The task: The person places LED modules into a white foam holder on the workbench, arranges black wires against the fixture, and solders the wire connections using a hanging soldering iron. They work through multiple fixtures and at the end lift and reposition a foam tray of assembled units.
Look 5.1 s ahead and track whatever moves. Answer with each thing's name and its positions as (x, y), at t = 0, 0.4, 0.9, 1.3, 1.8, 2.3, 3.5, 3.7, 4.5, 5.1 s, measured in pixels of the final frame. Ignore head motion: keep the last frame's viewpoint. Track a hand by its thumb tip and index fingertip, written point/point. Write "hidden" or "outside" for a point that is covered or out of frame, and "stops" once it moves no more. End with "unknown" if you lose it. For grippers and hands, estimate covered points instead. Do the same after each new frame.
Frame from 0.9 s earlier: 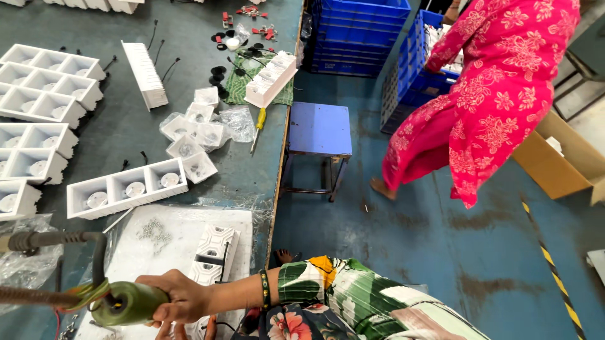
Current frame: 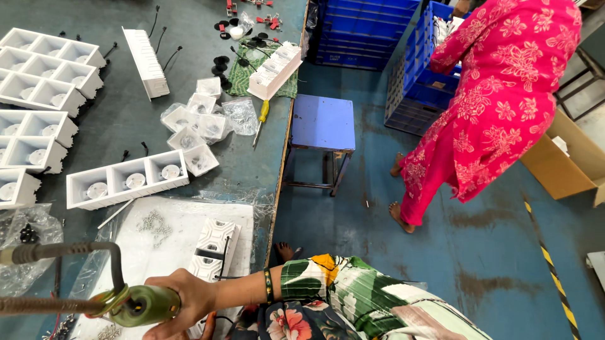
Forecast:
green corded electric screwdriver: (147, 305) (140, 305) (133, 304) (133, 309) (163, 278) (187, 266) (184, 273) (181, 274) (178, 210) outside
white three-cell light fixture with black wire: (210, 264) (211, 265) (212, 265) (212, 265) (219, 269) (223, 282) (221, 274) (218, 271) (214, 268) (215, 259)
left hand: (200, 313)/(173, 308) (196, 311)/(167, 306) (199, 316)/(168, 311) (204, 318)/(172, 313) (220, 301)/(193, 294) (228, 298)/(199, 288) (226, 301)/(191, 292) (224, 299)/(186, 293) (227, 296)/(183, 291) (227, 283)/(185, 262)
right hand: (156, 339)/(150, 311) (143, 335)/(142, 310) (139, 337)/(139, 313) (141, 339)/(143, 313) (161, 312)/(151, 302) (174, 294)/(170, 278) (172, 296)/(169, 282) (170, 298)/(166, 283) (156, 266)/(150, 248) (269, 232)/(267, 231)

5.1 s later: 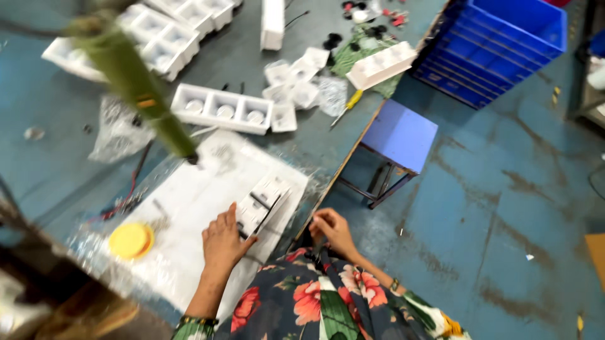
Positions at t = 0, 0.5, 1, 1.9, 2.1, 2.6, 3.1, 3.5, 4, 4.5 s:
white three-cell light fixture with black wire: (255, 213) (265, 201) (281, 196) (283, 192) (288, 183) (302, 106) (345, 54) (364, 42) (360, 46) (338, 27)
left hand: (256, 239)/(231, 204) (264, 223)/(236, 193) (286, 217)/(253, 193) (293, 208)/(258, 184) (297, 200)/(267, 178) (318, 125)/(282, 115) (347, 64)/(336, 69) (374, 50)/(358, 53) (370, 55)/(352, 61) (354, 81)/(337, 83)
right hand: (313, 213)/(310, 212) (349, 206)/(349, 203) (402, 179)/(397, 175) (388, 146)/(384, 144) (377, 136)/(372, 135) (369, 106)/(364, 109) (374, 82)/(369, 38) (384, 58)/(367, 48) (380, 54)/(359, 44) (367, 40)/(346, 21)

